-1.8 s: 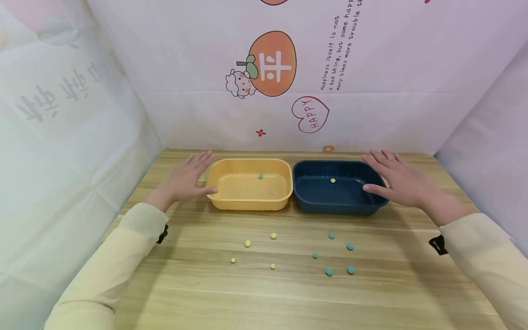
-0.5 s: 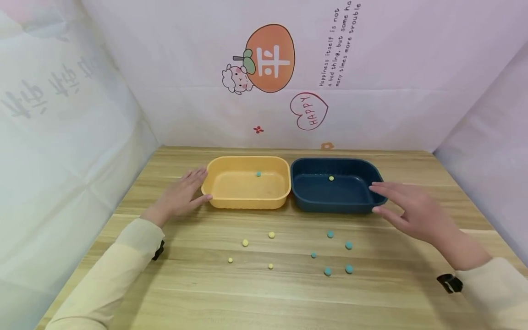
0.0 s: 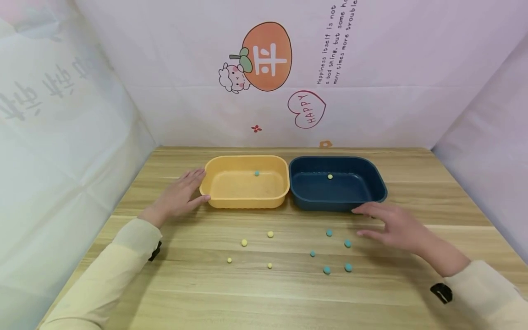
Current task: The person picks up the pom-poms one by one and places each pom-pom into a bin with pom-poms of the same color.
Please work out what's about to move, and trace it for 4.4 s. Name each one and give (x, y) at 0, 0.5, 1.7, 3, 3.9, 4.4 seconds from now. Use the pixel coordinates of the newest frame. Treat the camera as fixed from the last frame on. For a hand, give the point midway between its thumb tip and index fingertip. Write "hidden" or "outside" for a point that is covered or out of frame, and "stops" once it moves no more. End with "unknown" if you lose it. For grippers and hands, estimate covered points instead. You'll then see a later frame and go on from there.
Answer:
teal pom-pom: (348, 243) (348, 243) (347, 243) (334, 220) (306, 191) (286, 177)
right hand: (361, 224) (353, 240) (349, 245) (339, 222) (310, 192) (289, 179)

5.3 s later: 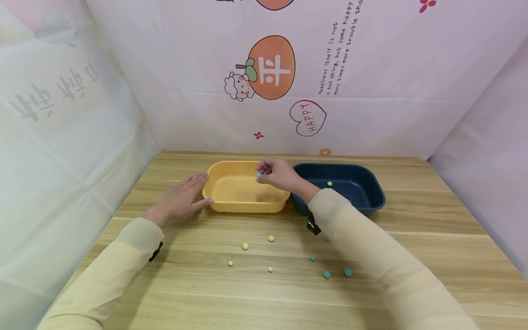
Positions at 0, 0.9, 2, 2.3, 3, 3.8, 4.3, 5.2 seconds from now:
right hand: (262, 176) (257, 175) (263, 170) (269, 175) (303, 190) (345, 213) (351, 240) (351, 269)

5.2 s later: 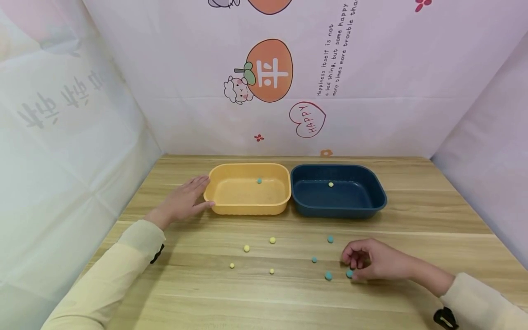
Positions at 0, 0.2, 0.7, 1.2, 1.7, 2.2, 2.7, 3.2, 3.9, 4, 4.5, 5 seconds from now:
teal pom-pom: (349, 273) (349, 273) (349, 272) (350, 271) (349, 260) (339, 235) (320, 212) (304, 194) (278, 177) (275, 174) (256, 171) (247, 171)
right hand: (352, 270) (352, 272) (351, 274) (352, 275) (352, 261) (343, 236) (324, 213) (308, 195) (281, 177) (278, 175) (260, 171) (250, 170)

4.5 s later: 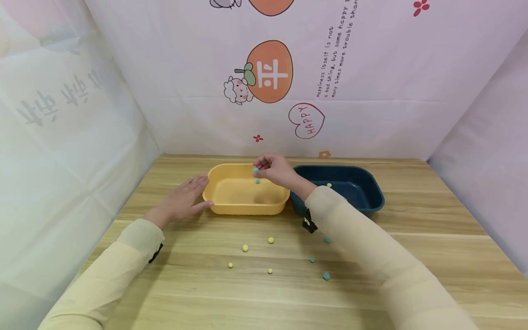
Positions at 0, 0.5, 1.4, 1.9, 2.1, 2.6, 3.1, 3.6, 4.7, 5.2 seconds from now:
teal pom-pom: (256, 171) (246, 171) (243, 195) stops
right hand: (259, 171) (249, 170) (247, 170) (250, 165) (252, 164) (270, 163) (290, 180) (314, 202) (332, 235) (332, 238)

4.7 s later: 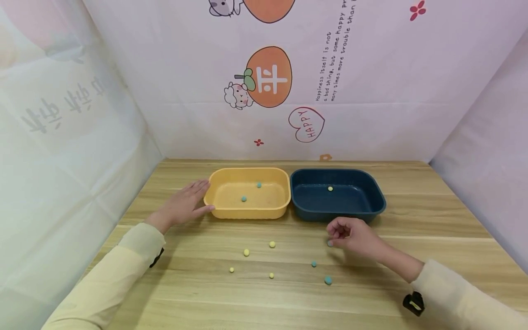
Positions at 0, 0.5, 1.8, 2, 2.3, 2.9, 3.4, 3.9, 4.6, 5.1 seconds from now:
teal pom-pom: (330, 243) (330, 243) (331, 243) (331, 241) (329, 240) (321, 225) (304, 205) (284, 191) (260, 181) (248, 179)
right hand: (334, 239) (334, 242) (333, 244) (333, 244) (333, 241) (324, 226) (307, 205) (288, 191) (262, 181) (252, 178)

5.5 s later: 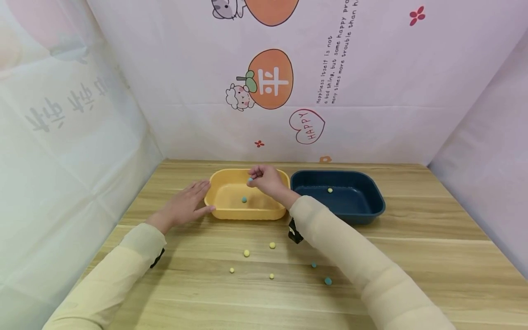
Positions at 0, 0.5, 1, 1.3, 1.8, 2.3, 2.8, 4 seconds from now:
right hand: (253, 179) (255, 179) (257, 178) (260, 176) (267, 178) (282, 191) (298, 210) (331, 259)

